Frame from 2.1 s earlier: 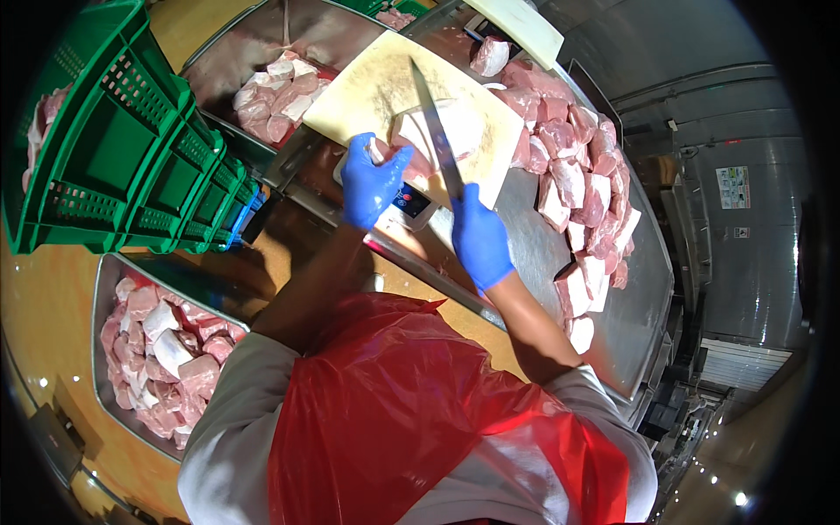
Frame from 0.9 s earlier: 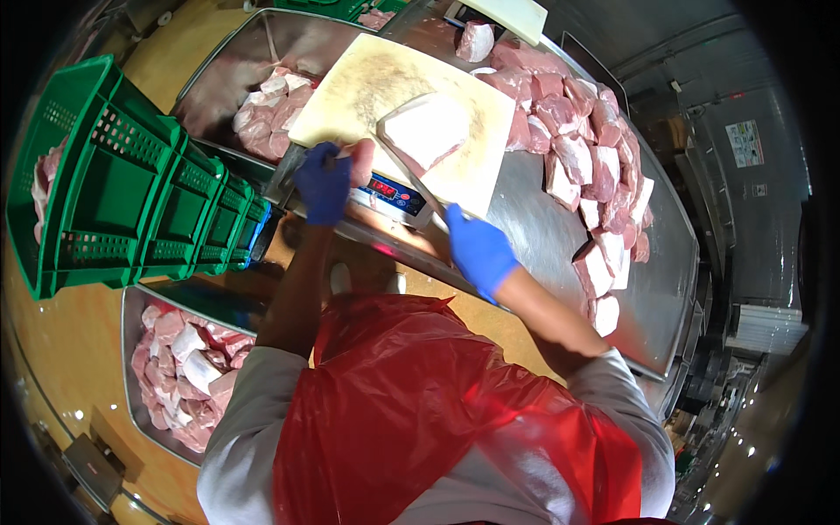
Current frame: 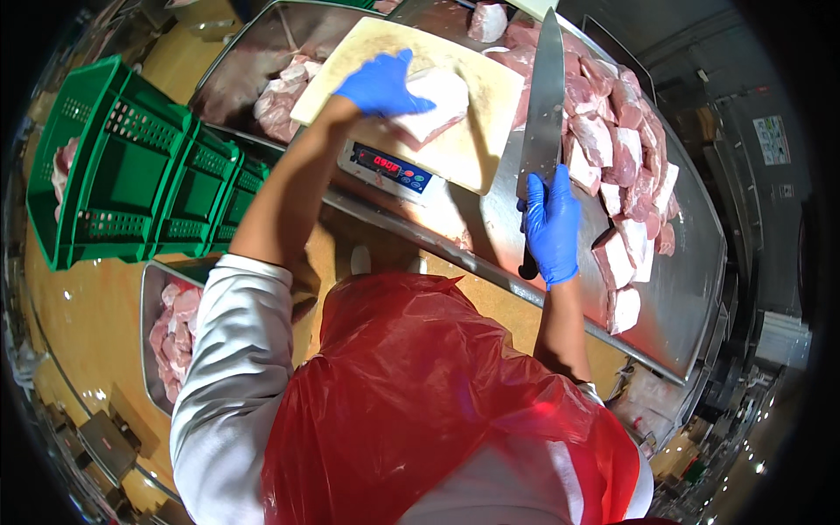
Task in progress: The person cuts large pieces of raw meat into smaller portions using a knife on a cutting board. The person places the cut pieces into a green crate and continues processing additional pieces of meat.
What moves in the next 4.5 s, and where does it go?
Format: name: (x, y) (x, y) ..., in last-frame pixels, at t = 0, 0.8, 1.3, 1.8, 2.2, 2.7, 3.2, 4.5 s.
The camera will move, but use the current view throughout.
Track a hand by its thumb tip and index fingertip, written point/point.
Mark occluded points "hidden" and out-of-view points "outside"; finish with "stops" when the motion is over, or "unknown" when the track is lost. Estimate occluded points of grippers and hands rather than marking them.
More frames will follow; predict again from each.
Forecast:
long knife with black handle: (541, 144) (578, 280) (557, 375) (605, 271) (581, 206) (532, 172) (383, 82) (524, 157)
large pink pork chunk: (532, 109) (532, 109) (512, 108) (527, 116) (422, 108) (416, 90) stops
left hand: (425, 108)/(401, 53) (522, 73)/(534, 54) (521, 117)/(523, 79) (521, 92)/(538, 114) (393, 109)/(373, 82) (370, 61)/(372, 45) (383, 125)/(375, 121) (460, 106)/(430, 52)
right hand: (530, 180)/(537, 174) (564, 296)/(566, 300) (544, 380)/(542, 382) (593, 289)/(590, 291) (571, 236)/(572, 237) (529, 218)/(532, 220) (403, 128)/(407, 114) (520, 196)/(520, 200)

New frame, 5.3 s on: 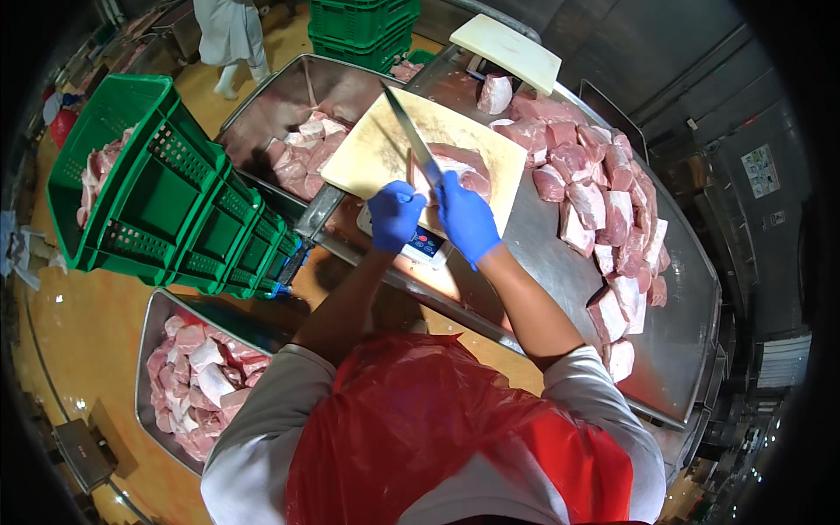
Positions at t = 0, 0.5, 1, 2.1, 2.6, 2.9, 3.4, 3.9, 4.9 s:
long knife with black handle: (425, 160) (492, 263) (449, 226) (501, 153) (458, 227) (494, 234) (471, 234) (514, 220) (517, 154)
thin pork trimming: hidden hidden hidden hidden hidden (419, 201) (411, 204) (87, 114) hidden
left hand: (419, 196)/(410, 201) (390, 211)/(385, 213) (400, 214)/(395, 213) (402, 198)/(404, 186) (406, 207)/(406, 207) (401, 190)/(392, 187) (387, 196)/(384, 202) (79, 139)/(73, 138) (394, 205)/(388, 197)
right hand: (438, 197)/(445, 185) (526, 297)/(524, 285) (480, 265)/(480, 248) (489, 185)/(491, 185) (490, 263)/(489, 253) (522, 276)/(526, 267) (506, 264)/(505, 252) (517, 264)/(521, 260) (504, 180)/(505, 179)

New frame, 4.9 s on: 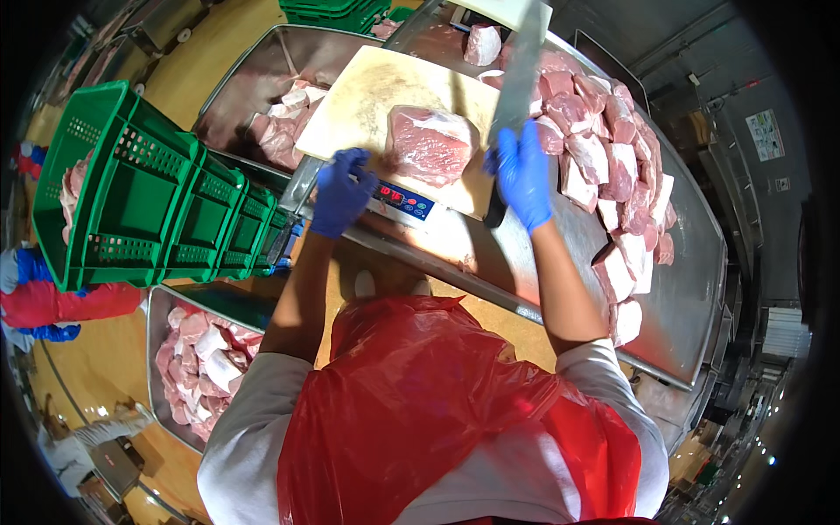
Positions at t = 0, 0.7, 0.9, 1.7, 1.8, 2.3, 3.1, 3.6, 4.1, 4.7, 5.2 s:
long knife with black handle: (512, 105) (473, 247) (439, 172) (492, 178) (488, 161) (521, 110) (501, 240) (407, 151) (530, 180) (416, 138) (510, 149)
large pink pork chunk: (429, 144) (429, 144) (429, 144) (429, 144) (429, 144) (429, 144) (429, 144) (429, 144) (429, 144) (429, 144) (442, 131)
small pork trimming: hidden (382, 161) (389, 170) (75, 177) hidden hidden hidden hidden hidden hidden hidden
left hand: (379, 168)/(372, 159) (362, 165)/(359, 164) (392, 166)/(387, 162) (56, 143)/(47, 153) (142, 71)/(130, 66) (372, 151)/(372, 145) (366, 145)/(356, 142) (387, 156)/(376, 154) unknown
right hand: (498, 134)/(499, 132) (502, 288)/(502, 271) (458, 231)/(463, 211) (484, 211)/(482, 211) (472, 183)/(470, 181) (506, 127)/(503, 123) (533, 272)/(532, 255) (430, 190)/(437, 181) (535, 223)/(538, 220) (457, 164)/(462, 157) (531, 184)/(534, 179)

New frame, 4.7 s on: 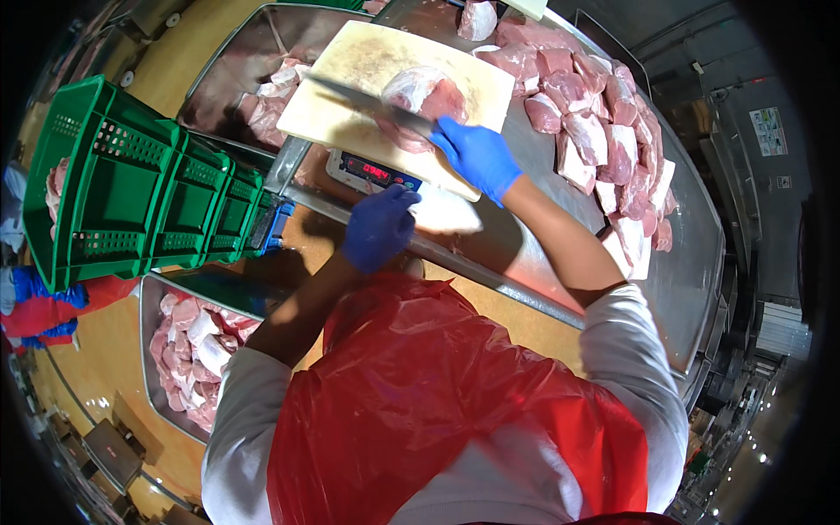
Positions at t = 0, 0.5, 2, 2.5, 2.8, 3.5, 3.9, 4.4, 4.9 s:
long knife with black handle: (400, 115) (501, 126) (513, 155) (547, 167) (556, 161) (569, 124) (573, 270) (549, 372) (584, 304)
large pink pork chunk: (423, 106) (426, 107) (427, 109) (427, 109) (427, 109) (333, 49) hidden hidden hidden
left hand: (405, 214)/(413, 194) (440, 162)/(445, 141) (308, 158)/(305, 158) (30, 192)/(27, 191) (108, 93)/(105, 74) (303, 62)/(321, 41) (514, 73)/(519, 48) (576, 137)/(595, 132) (557, 129)/(571, 107)
right hand: (444, 142)/(450, 135) (523, 164)/(526, 158) (553, 171)/(557, 163) (546, 198)/(543, 200) (541, 184)/(537, 184) (551, 143)/(537, 128) (557, 284)/(549, 281) (536, 378)/(533, 373) (569, 316)/(564, 311)

